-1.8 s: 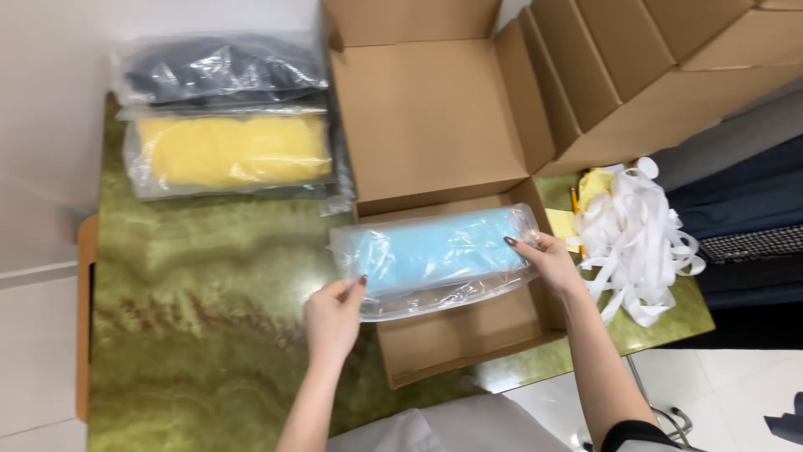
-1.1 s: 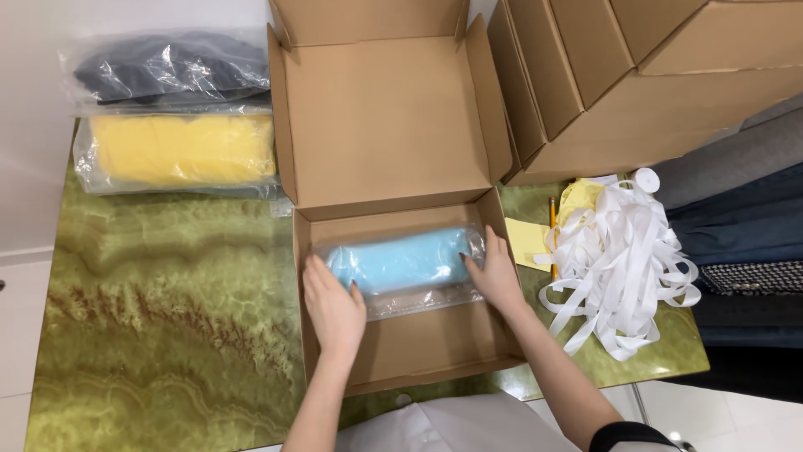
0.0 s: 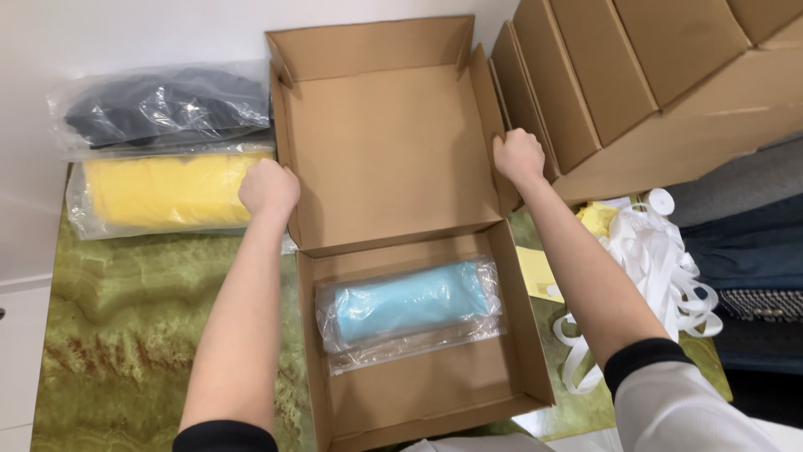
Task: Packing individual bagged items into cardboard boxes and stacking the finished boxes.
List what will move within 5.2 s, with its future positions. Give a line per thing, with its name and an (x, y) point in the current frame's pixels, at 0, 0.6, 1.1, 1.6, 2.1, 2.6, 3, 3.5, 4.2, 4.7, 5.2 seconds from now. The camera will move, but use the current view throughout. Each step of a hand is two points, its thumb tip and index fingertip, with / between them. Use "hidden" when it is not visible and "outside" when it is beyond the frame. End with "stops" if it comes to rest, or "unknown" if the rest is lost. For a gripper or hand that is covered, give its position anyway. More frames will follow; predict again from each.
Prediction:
brown cardboard mailer box: (404, 239) (412, 228) (416, 265) (445, 331) (436, 383) (431, 382) (428, 368) (431, 371) (461, 390) (450, 358) (464, 381)
left hand: (287, 171)/(277, 179) (267, 214)/(274, 223) (296, 285)/(297, 279) (324, 402)/(283, 383) outside outside outside outside outside outside/(214, 424) outside
right hand: (497, 140)/(506, 150) (543, 166)/(532, 191) (541, 231)/(533, 233) (551, 333)/(564, 304) outside/(616, 421) outside outside/(549, 432) outside/(578, 420) outside/(682, 387) (727, 412)/(659, 348) outside/(675, 363)

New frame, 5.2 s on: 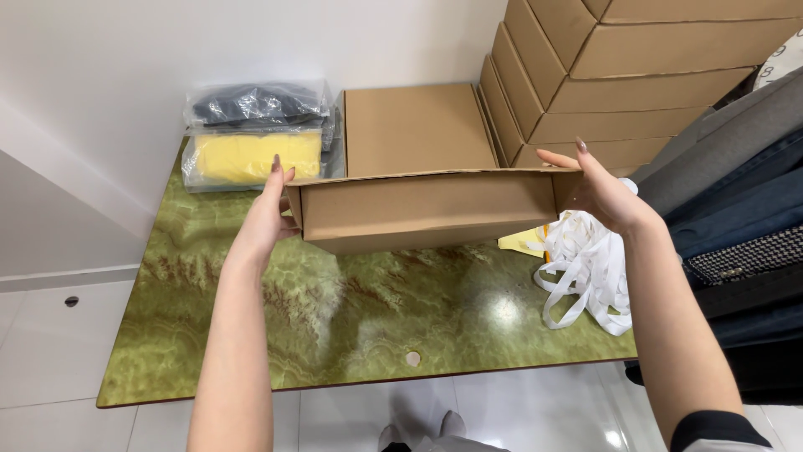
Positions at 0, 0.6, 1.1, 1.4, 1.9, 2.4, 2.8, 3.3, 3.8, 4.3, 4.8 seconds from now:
brown cardboard mailer box: (429, 210) (428, 219) (416, 267) (412, 275) (416, 278) (413, 276) (416, 281) (418, 300) (405, 204) (414, 147) (415, 136)
left hand: (275, 160)/(293, 171) (325, 232)/(287, 192) (332, 322)/(314, 299) (360, 329)/(329, 309) (387, 274)/(367, 252) (343, 316)/(309, 307) (340, 319)/(326, 312) (319, 331)/(311, 310) (302, 228)/(298, 209) (341, 157)/(323, 150) (398, 203)/(385, 151)
right hand: (577, 138)/(535, 150) (533, 216)/(559, 161) (513, 303)/(532, 256) (481, 303)/(498, 279) (420, 268)/(430, 240) (476, 290)/(514, 264) (489, 299)/(497, 287) (514, 316)/(517, 290) (505, 223)/(512, 199) (491, 146)/(503, 142) (430, 174)/(443, 141)

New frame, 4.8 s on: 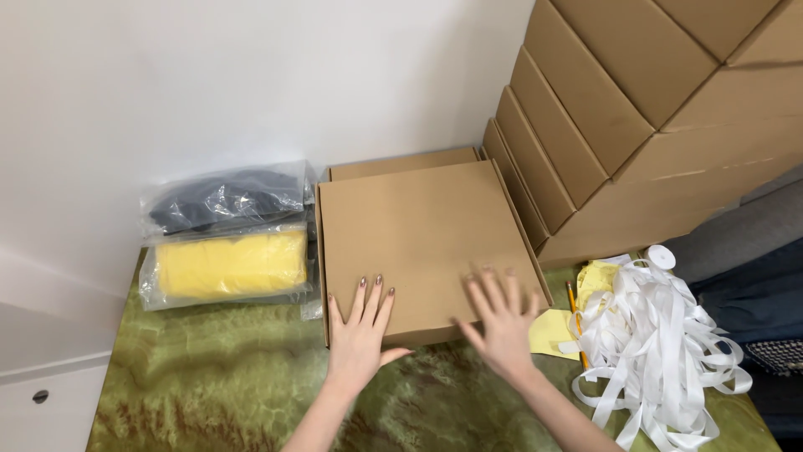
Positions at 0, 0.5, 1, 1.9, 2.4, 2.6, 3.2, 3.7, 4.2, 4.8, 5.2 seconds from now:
brown cardboard mailer box: (424, 249) (420, 220) (413, 199) (419, 202) (417, 214) stops
left hand: (413, 353)/(391, 290) (397, 311)/(394, 251) (389, 282)/(386, 226) (414, 295)/(386, 248) (428, 302)/(390, 254) (439, 347)/(395, 290) outside/(507, 397) outside outside outside outside
right hand: (453, 319)/(466, 275) (441, 297)/(451, 246) (433, 268)/(441, 221) (445, 279)/(449, 244) (465, 289)/(471, 244) (480, 327)/(489, 275) outside/(653, 395) outside outside outside outside

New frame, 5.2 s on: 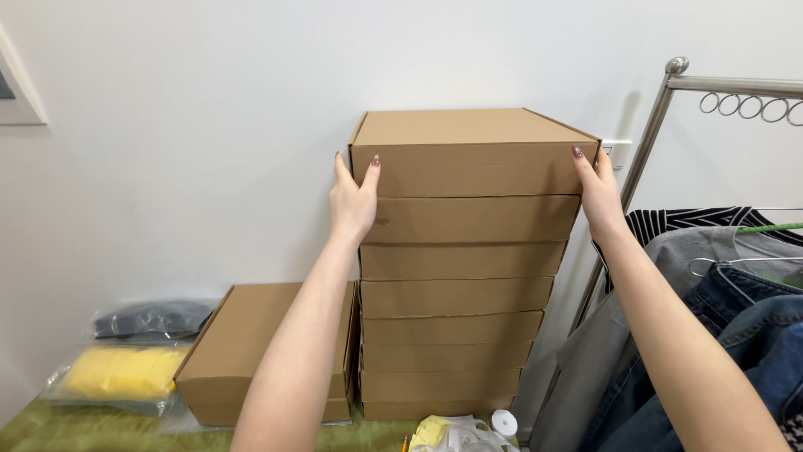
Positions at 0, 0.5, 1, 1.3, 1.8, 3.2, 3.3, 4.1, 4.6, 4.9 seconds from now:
brown cardboard mailer box: (472, 153) (484, 170) (484, 173) (469, 188) (453, 287) outside outside outside outside outside
left hand: (378, 161)/(339, 157) (324, 164)/(309, 160) (331, 153)/(339, 146) (297, 221)/(285, 192) outside/(153, 379) unknown
right hand: (568, 140)/(591, 137) (656, 160)/(616, 156) (622, 166)/(604, 157) (635, 219)/(620, 203) outside/(641, 380) unknown

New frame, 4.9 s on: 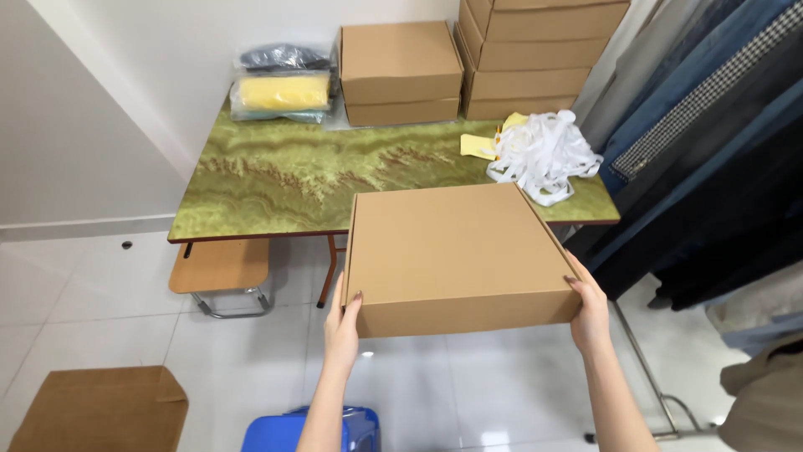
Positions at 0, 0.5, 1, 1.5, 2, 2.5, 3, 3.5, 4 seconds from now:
brown cardboard mailer box: (454, 257) (414, 228) (406, 182) (398, 150) (402, 151) (401, 147) (402, 147) (403, 156) (403, 136)
left hand: (357, 295)/(343, 271) (325, 244)/(316, 230) (331, 188)/(322, 180) (333, 146)/(327, 145) (339, 155)/(333, 160) (338, 148)/(336, 164) (338, 146)/(331, 165) (344, 157)/(338, 187) (337, 124)/(330, 154)
right hand: (572, 283)/(566, 254) (502, 235)/(500, 215) (480, 179)/(477, 164) (453, 142)/(459, 139) (448, 145)/(457, 156) (447, 135)/(457, 155) (449, 140)/(460, 157) (444, 137)/(459, 162) (457, 108)/(460, 125)

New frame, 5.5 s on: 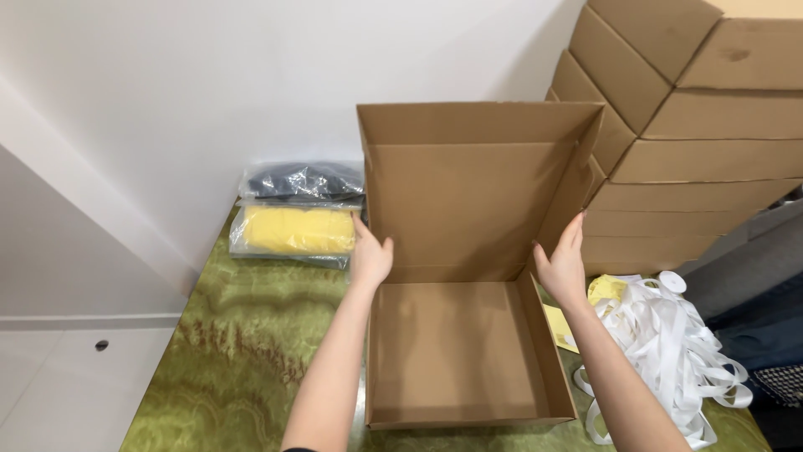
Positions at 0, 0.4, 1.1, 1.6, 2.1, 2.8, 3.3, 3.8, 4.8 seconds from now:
yellow item in clear bag: (297, 231) (297, 231) (297, 231) (297, 231) (289, 226) (293, 236) (273, 245) (274, 256) (237, 301)
left hand: (386, 241)/(354, 216) (394, 251)/(353, 228) (353, 264)/(324, 243) (251, 252)/(236, 248) (242, 224)/(222, 237) (240, 234)/(231, 247) (215, 231)/(201, 253) (225, 253)/(218, 271) (178, 307)/(167, 326)
right hand: (534, 246)/(580, 211) (526, 248)/(568, 214) (489, 253)/(524, 216) (290, 269)/(281, 248) (313, 220)/(348, 225) (325, 229)/(346, 241) (298, 234)/(327, 247) (298, 233)/(332, 238) (275, 281)/(299, 277)

